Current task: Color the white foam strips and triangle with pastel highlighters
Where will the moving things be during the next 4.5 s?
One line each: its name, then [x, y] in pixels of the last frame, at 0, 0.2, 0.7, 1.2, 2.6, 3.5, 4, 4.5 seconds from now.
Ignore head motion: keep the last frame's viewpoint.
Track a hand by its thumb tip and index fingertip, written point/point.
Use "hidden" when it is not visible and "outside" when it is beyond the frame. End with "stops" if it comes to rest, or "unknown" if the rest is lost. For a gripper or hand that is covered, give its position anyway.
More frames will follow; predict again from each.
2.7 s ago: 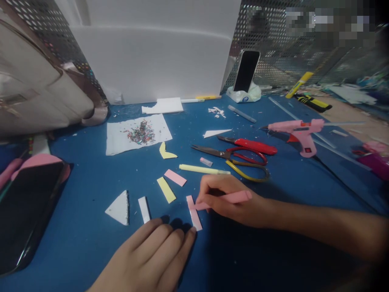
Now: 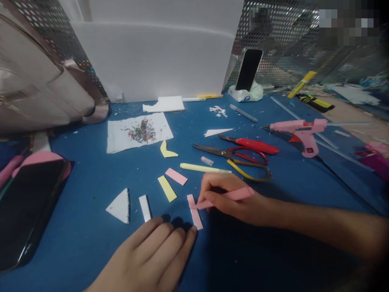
right hand: [203, 195]/[214, 208] [204, 195]/[216, 211] [202, 193]/[216, 212] [200, 198]/[205, 206] [202, 187]/[208, 207] [203, 186]/[211, 207] [202, 189]/[214, 208] [201, 191]/[212, 210]

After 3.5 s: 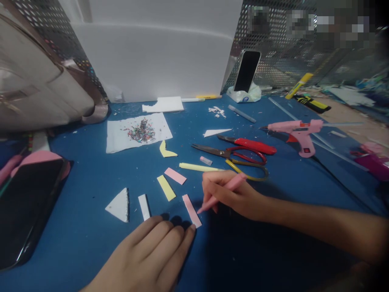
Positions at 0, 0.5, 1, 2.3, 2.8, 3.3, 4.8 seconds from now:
pink highlighter: [222, 193] [223, 193] [222, 193] [231, 195] [233, 197] [227, 202] [220, 204]
left hand: [181, 252]/[196, 233] [183, 250]/[197, 230] [181, 249]/[197, 231] [176, 240]/[186, 229] [192, 229]/[184, 191] [188, 220]/[189, 187] [190, 221]/[191, 196]
right hand: [202, 185]/[210, 205] [200, 188]/[212, 207] [200, 189]/[211, 208] [209, 187]/[216, 208] [214, 192]/[217, 214] [202, 201]/[212, 217] [197, 208]/[211, 215]

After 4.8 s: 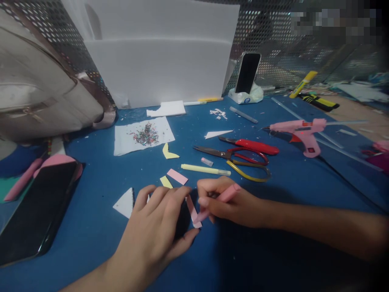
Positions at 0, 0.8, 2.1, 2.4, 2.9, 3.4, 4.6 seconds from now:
right hand: [196, 206]/[211, 214] [199, 210]/[212, 221] [198, 204]/[209, 220] [198, 201]/[209, 217] [199, 201]/[210, 217] [198, 203]/[208, 216] [198, 196]/[213, 212]

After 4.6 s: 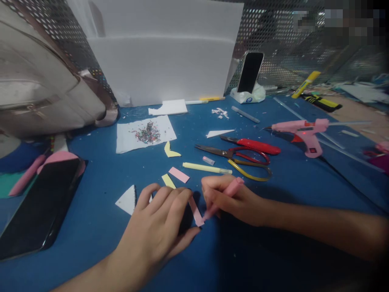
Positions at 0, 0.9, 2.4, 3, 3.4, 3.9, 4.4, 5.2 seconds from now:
pink highlighter: [224, 199] [224, 196] [223, 197] [221, 195] [222, 200] [221, 196] [228, 188] [233, 189]
left hand: [198, 219]/[193, 196] [197, 218]/[193, 197] [196, 218]/[194, 197] [197, 218]/[194, 198] [195, 218]/[193, 197] [195, 219]/[193, 197] [194, 220]/[193, 196] [195, 221]/[190, 185]
right hand: [200, 194]/[214, 210] [202, 193]/[215, 210] [200, 191]/[215, 209] [198, 196]/[211, 208] [199, 201]/[210, 213] [197, 200]/[210, 209] [209, 180]/[212, 196] [214, 182]/[218, 200]

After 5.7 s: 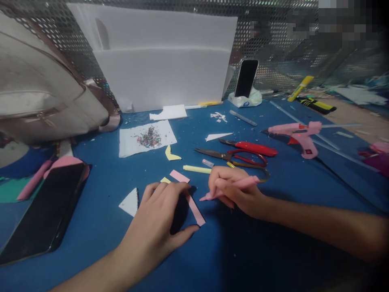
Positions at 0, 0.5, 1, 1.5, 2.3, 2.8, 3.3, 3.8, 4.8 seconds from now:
pink highlighter: [230, 189] [229, 189] [230, 191] [233, 192] [233, 189] [231, 186] [257, 149] [256, 149] [252, 215]
long pink foam strip: [195, 210] [196, 210] [196, 210] [185, 207] [169, 197] [168, 206] stops
yellow foam strip: [165, 180] [165, 180] [171, 185] [178, 189] [171, 187] stops
translucent pink highlighter cap: [208, 163] [208, 163] [208, 163] [208, 163] [208, 163] [208, 163] [208, 163] [206, 181] [200, 226]
left hand: [192, 222]/[190, 194] [201, 233]/[194, 189] [195, 219]/[200, 182] [179, 211]/[181, 174] [157, 188]/[153, 163] [155, 194]/[165, 198] [164, 191]/[187, 186] [219, 166]/[220, 156] [205, 226]/[210, 230]
right hand: [213, 181]/[215, 197] [211, 183]/[212, 197] [211, 185]/[213, 200] [214, 185]/[217, 201] [215, 182]/[217, 199] [213, 179]/[211, 186] [240, 146]/[233, 146] [242, 144]/[235, 143] [238, 193]/[239, 219]

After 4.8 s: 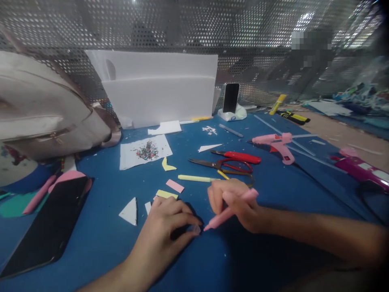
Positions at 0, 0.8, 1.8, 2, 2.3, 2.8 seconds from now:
pink highlighter: [231, 211] [235, 234] [214, 184] [206, 170] [201, 172] [199, 161]
translucent pink highlighter cap: [194, 230] [200, 235] [190, 176] [194, 156] stops
right hand: [219, 193]/[223, 217] [212, 232]/[223, 235] [206, 182]/[200, 185] [204, 176]/[195, 172] [201, 182]/[193, 174] [200, 174]/[201, 174]

